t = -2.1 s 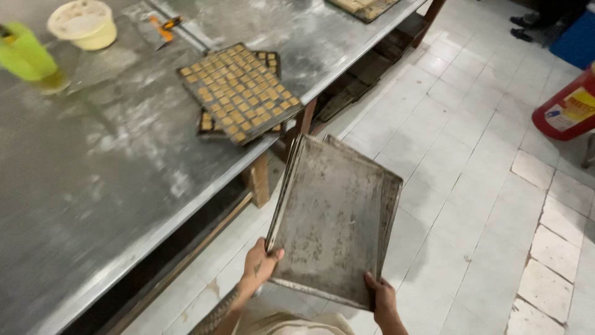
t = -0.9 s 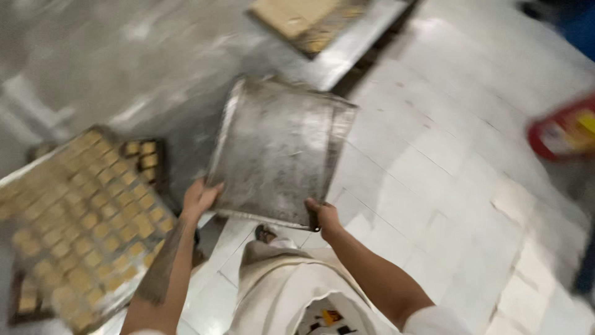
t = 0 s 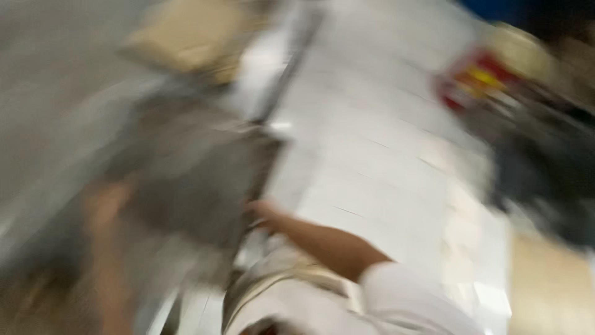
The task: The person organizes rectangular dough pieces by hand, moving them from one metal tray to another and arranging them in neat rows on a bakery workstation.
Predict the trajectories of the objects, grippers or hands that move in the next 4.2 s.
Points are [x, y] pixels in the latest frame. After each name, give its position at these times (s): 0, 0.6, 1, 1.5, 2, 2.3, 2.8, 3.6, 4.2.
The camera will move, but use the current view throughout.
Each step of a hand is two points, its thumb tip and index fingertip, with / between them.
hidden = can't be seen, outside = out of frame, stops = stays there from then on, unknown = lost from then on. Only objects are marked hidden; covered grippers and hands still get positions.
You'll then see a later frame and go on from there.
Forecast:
stack of metal baking trays: [191, 177] [207, 203] [163, 248] [169, 256] [166, 262] [166, 243] [147, 287] [155, 260] [143, 280]
left hand: [204, 137]/[185, 126] [190, 155]/[160, 141] outside [144, 320]/outside [155, 324]/outside [163, 298]/[138, 316] outside [203, 304]/[209, 303] outside
right hand: [258, 197]/[255, 197] [285, 235]/[280, 229] [264, 179]/[265, 168] [242, 190]/[253, 177] [238, 188]/[249, 168] [228, 173]/[242, 154] [179, 190]/[169, 153] [90, 251]/[65, 223] [229, 187]/[226, 171]

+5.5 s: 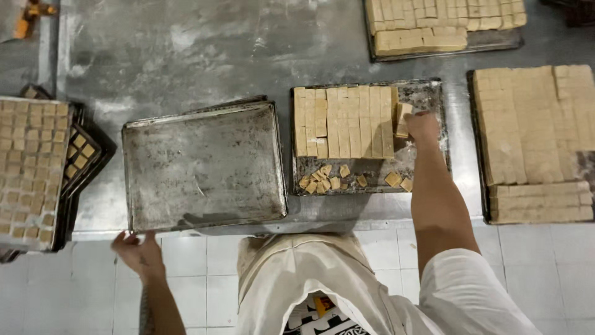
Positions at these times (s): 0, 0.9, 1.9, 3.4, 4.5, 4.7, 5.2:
long stack of dough squares: [403, 120] [402, 116] [257, 131] [205, 155] stops
small bunch of dough squares: hidden hidden hidden [358, 173] [260, 208] stops
short stack of dough squares: hidden hidden [387, 132] [387, 132] [344, 104] [344, 102] [355, 92]
left hand: [152, 232]/[125, 234] [213, 209]/[196, 203] [200, 219]/[187, 211] [368, 179]/[359, 162] [254, 211]/[252, 204] stops
right hand: [408, 117]/[418, 118] [399, 119]/[406, 118] [263, 136]/[259, 126] [367, 176]/[364, 170] [357, 108]/[364, 103] [359, 95]/[362, 90] [366, 84]/[367, 75]

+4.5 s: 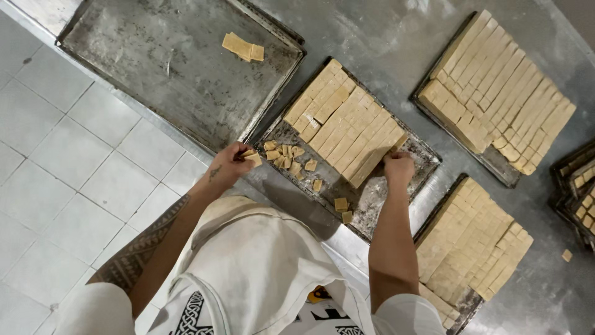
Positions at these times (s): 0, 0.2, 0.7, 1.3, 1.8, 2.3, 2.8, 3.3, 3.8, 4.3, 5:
small bunch of dough squares: [251, 158] [254, 158] [254, 160] [258, 157] [227, 169] [178, 112] [219, 86] [194, 86] stops
short stack of dough squares: [395, 151] [398, 150] [406, 150] [400, 152] [400, 158] [339, 154] [261, 129] [249, 130] [258, 135] [272, 167] [231, 164]
left hand: [255, 163]/[253, 151] [254, 164]/[254, 152] [252, 165]/[252, 155] [258, 163]/[257, 153] [239, 172]/[238, 163] [202, 113]/[202, 105] [241, 78]/[240, 59] [250, 130]/[264, 115] [264, 127]/[258, 124] [243, 154]/[240, 148] [233, 159]/[241, 144]
right hand: [387, 155]/[393, 156] [399, 150]/[404, 148] [407, 146]/[414, 141] [400, 154]/[405, 147] [402, 154]/[411, 151] [343, 154]/[357, 142] [281, 126]/[284, 116] [273, 134]/[276, 126] [269, 134]/[277, 126] [287, 162]/[292, 152] [255, 172]/[258, 152]

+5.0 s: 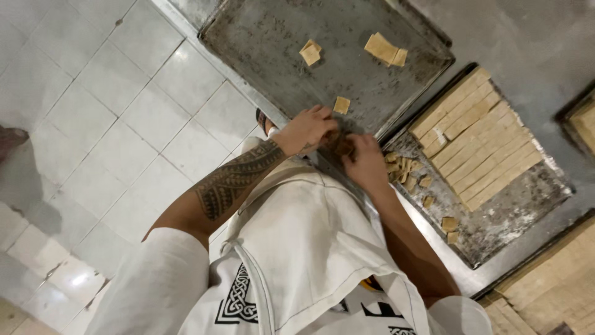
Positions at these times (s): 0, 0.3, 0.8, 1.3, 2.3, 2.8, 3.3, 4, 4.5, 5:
small bunch of dough squares: [311, 52] [311, 52] [311, 52] [311, 52] [334, 68] [363, 108] [339, 101] hidden hidden hidden
left hand: [323, 140]/[334, 126] [323, 141]/[336, 127] [328, 142]/[335, 133] [306, 133]/[314, 117] [327, 70]/[345, 56] [351, 117]/[357, 105] [329, 99]/[326, 95] [341, 132]/[352, 117] [334, 121]/[342, 107] [344, 114]/[350, 99]
right hand: [344, 156]/[350, 136] [342, 158]/[351, 138] [354, 128]/[364, 115] [353, 126]/[363, 112] [371, 131]/[379, 120] [365, 135]/[375, 125] [352, 116]/[361, 100] [360, 146]/[369, 133] [355, 126]/[364, 116] [367, 110]/[371, 109]

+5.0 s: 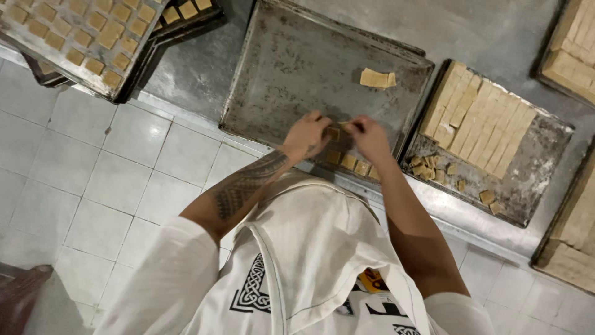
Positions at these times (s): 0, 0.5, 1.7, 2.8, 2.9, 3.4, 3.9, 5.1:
long stack of dough squares: [377, 79] [377, 79] [369, 79] [357, 84] [358, 84] [350, 84] stops
left hand: [329, 137]/[329, 123] [346, 137]/[344, 133] [354, 80]/[363, 63] [348, 90]/[349, 85] [352, 86]/[350, 84] [353, 138]/[353, 125] [341, 142]/[354, 124] [340, 91]/[335, 87]
right hand: [349, 127]/[352, 124] [375, 154]/[376, 146] [379, 94]/[380, 79] [320, 149]/[321, 141] [339, 139]/[336, 128] [366, 145]/[373, 136] [369, 155]/[374, 137] [361, 97]/[367, 95]

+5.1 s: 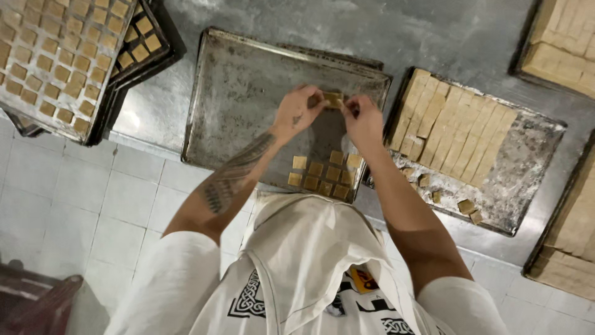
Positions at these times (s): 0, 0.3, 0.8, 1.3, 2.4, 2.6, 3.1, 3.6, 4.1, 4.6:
left hand: [321, 104]/[316, 101] [306, 145]/[312, 135] [303, 148]/[305, 136] [294, 167]/[298, 157] [327, 113]/[323, 109] [345, 141]/[341, 132] [328, 143]/[338, 130] [315, 110]/[319, 95] [307, 107]/[314, 100] [335, 116]/[341, 118]
right hand: [344, 109]/[350, 105] [327, 151]/[329, 140] [326, 159]/[326, 139] [334, 159]/[340, 144] [350, 116]/[357, 114] [361, 143]/[366, 134] [357, 151]/[358, 133] [338, 118]/[339, 103] [337, 110]/[334, 104] [365, 131]/[367, 131]

